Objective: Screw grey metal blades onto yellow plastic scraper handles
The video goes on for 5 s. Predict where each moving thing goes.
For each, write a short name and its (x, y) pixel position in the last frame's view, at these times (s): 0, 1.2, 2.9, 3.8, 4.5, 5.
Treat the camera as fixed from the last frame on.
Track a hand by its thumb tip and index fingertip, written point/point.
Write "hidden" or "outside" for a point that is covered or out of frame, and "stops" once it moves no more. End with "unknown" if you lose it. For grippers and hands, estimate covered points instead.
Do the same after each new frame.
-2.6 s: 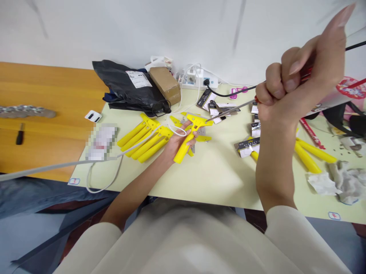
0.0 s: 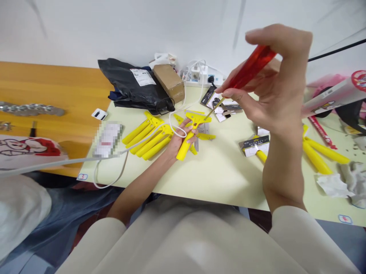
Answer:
red-handled screwdriver: (237, 82) (238, 91) (250, 87) (234, 89) (231, 90) (242, 87)
left hand: (193, 127)/(190, 119) (191, 126)/(191, 118) (196, 128)/(193, 120) (201, 131)/(195, 124) stops
right hand: (225, 104)/(246, 38) (229, 116)/(234, 64) (229, 118)/(266, 50) (222, 112)/(237, 39) (225, 108)/(227, 59) (226, 105)/(243, 48)

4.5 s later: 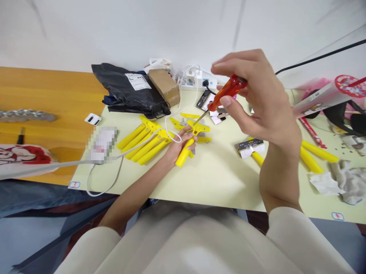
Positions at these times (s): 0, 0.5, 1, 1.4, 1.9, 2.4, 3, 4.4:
red-handled screwdriver: (222, 96) (232, 93) (234, 97) (235, 98) (231, 98) (225, 101) (239, 110) hidden
yellow scraper with blade: (190, 142) (190, 143) (191, 143) (190, 144) (189, 143) (188, 142) (188, 144) (192, 116)
left hand: (196, 135)/(191, 128) (197, 136)/(192, 129) (196, 136)/(192, 129) (196, 136)/(192, 129) (195, 135)/(191, 129) (195, 136)/(191, 129) (194, 139)/(190, 128) (204, 103)/(188, 91)
right hand: (217, 113)/(216, 68) (218, 111)/(230, 58) (224, 118)/(229, 78) (221, 113)/(231, 87) (222, 112)/(227, 88) (216, 115)/(223, 90) (222, 125)/(241, 99) unknown

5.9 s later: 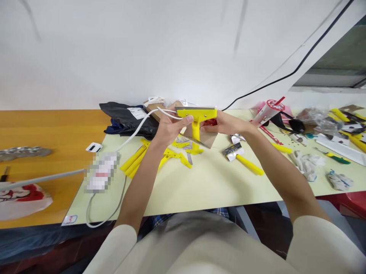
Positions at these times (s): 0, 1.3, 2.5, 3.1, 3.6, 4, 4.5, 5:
red-handled screwdriver: (209, 123) (234, 144) (205, 144) (209, 139) (210, 137) (209, 141) (204, 134) (199, 137)
yellow scraper with blade: (196, 123) (226, 170) (225, 167) stops
yellow scraper handle: (166, 158) (182, 162) hidden (182, 159) (189, 165) (188, 162) (186, 161) (185, 161)
yellow plastic clamp plate: (194, 151) (194, 151) (192, 150) (197, 142) (203, 144) (200, 146) (192, 143) (193, 145)
left hand: (193, 117)/(187, 114) (195, 161)/(194, 158) unknown
right hand: (203, 131)/(207, 128) (228, 150)/(236, 150) (197, 152)/(195, 149) (204, 143)/(206, 144) (208, 139)/(203, 142) (206, 143)/(196, 147) (196, 140)/(191, 136) (191, 142)/(194, 143)

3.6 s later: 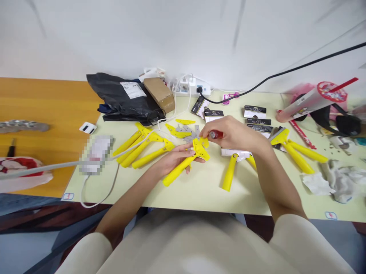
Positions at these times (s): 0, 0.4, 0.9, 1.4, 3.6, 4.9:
red-handled screwdriver: (216, 135) (214, 140) (209, 129) (201, 132) hidden (180, 126)
yellow scraper handle: (185, 162) (185, 159) (182, 157) (181, 158) (166, 144) (169, 150)
yellow plastic clamp plate: (204, 142) (200, 145) (192, 139) (193, 142) (172, 129) (176, 134)
left hand: (196, 153)/(202, 146) (194, 146)/(200, 139) (191, 144)/(196, 141) (193, 146)/(195, 144) (172, 131)/(172, 134) (180, 138)/(181, 135)
right hand: (213, 137)/(205, 141) (209, 142)/(194, 146) (196, 136)/(191, 129) (190, 138)/(194, 139) unknown

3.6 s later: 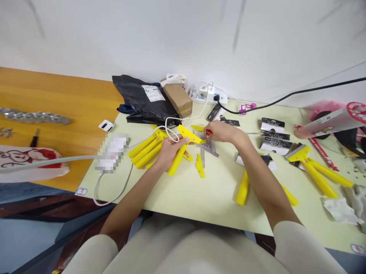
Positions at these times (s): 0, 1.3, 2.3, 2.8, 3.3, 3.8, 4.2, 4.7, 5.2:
red-handled screwdriver: hidden (199, 134) (221, 121) (221, 132) (197, 126) (216, 121) (211, 126) (211, 129) (212, 126)
yellow scraper handle: (181, 150) (184, 157) (195, 144) (186, 142) (174, 138) (183, 143) (184, 146) stops
yellow plastic clamp plate: (190, 135) (194, 142) (206, 133) (190, 123) (178, 118) (190, 125) (190, 127) stops
left hand: (191, 138)/(189, 140) (199, 147)/(198, 142) (199, 146)/(208, 138) (192, 135)/(182, 128) (179, 128)/(171, 123) (189, 135)/(182, 129) (192, 140)/(187, 132) (191, 140)/(184, 132) (192, 140)/(184, 134)

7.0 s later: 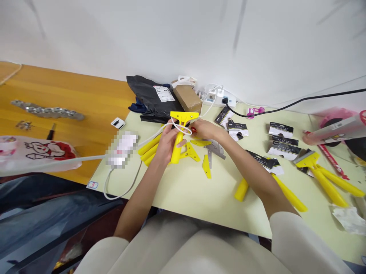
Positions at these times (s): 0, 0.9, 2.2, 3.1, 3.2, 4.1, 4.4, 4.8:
red-handled screwdriver: (194, 130) (224, 128) (222, 128) (232, 121) (250, 114) (244, 120) stops
yellow scraper handle: (180, 136) (196, 151) (200, 157) (202, 154) (201, 154) (196, 149) (196, 150) (200, 153)
yellow plastic clamp plate: (184, 116) (208, 133) (215, 144) (214, 137) (213, 137) (206, 131) (208, 133) (213, 138)
left hand: (184, 128)/(177, 122) (206, 144)/(200, 135) (212, 151)/(206, 144) (211, 147)/(205, 140) (210, 146)/(204, 139) (203, 143)/(197, 135) (204, 146)/(199, 136) (207, 148)/(203, 139)
right hand: (193, 134)/(191, 132) (221, 130)/(213, 133) (212, 140)/(216, 139) (219, 123)/(219, 127) (229, 111)/(229, 118) unknown

